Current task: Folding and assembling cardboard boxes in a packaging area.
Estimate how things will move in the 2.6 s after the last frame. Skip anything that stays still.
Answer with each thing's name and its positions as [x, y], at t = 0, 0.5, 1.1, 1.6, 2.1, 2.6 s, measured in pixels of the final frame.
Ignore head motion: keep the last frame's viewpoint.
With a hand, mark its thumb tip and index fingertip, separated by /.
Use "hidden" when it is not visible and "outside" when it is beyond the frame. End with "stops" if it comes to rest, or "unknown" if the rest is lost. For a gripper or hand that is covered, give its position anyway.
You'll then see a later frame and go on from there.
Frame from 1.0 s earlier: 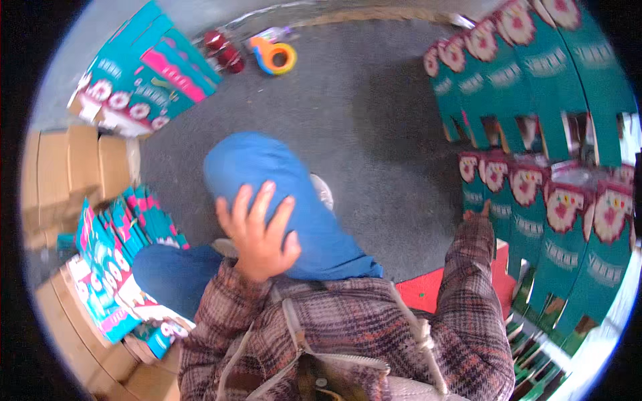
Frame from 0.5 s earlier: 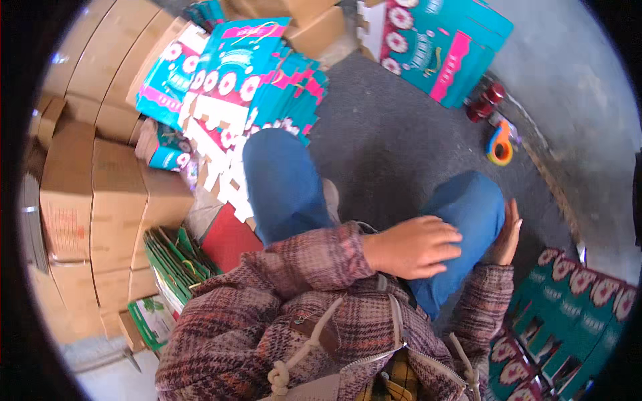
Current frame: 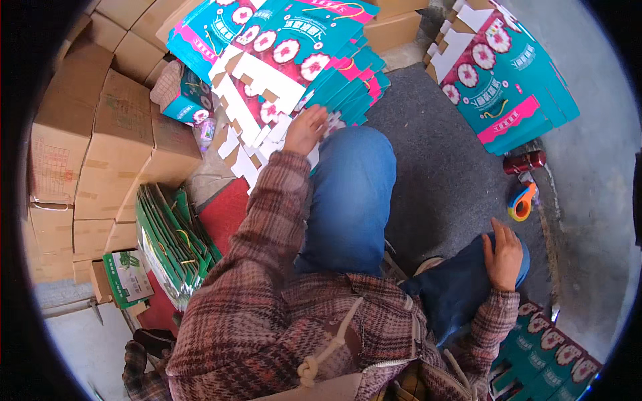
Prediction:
teal and pink flat cardboard box: [291, 45] [287, 50] [286, 28] [483, 127] [463, 164] [480, 196]
left hand: [314, 108]/[321, 103] [296, 84]/[307, 85] [288, 49]/[287, 46] [407, 76]/[409, 61] [439, 81]/[433, 55] [467, 245]/[481, 183]
right hand: [488, 234]/[497, 218] [490, 231]/[496, 216] [499, 240]/[508, 226] [563, 246]/[579, 234] [493, 197]/[495, 209] [510, 188]/[496, 191]

